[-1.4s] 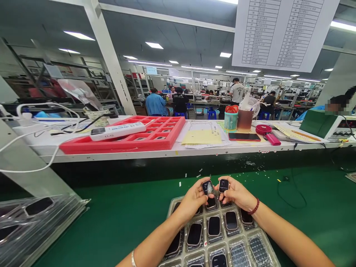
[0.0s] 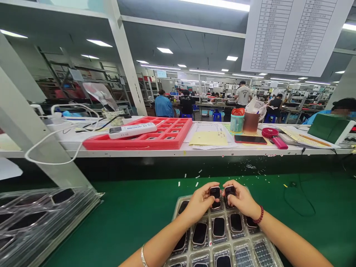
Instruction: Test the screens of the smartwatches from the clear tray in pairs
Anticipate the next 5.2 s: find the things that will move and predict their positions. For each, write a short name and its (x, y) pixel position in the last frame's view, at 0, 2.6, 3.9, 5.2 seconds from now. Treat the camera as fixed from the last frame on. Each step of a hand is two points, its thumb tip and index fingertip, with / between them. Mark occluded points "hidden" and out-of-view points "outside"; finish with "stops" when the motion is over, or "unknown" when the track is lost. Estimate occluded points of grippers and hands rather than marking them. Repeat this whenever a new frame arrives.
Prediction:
square smartwatch body: (215, 193) (202, 191) (198, 212) (211, 189)
square smartwatch body: (230, 191) (230, 254) (251, 208) (223, 187)
left hand: (217, 198)/(218, 184) (209, 194)/(209, 181) (194, 228)/(204, 192) (212, 190)/(212, 178)
right hand: (228, 197)/(224, 188) (248, 250)/(214, 231) (260, 228)/(237, 196) (225, 191)/(220, 181)

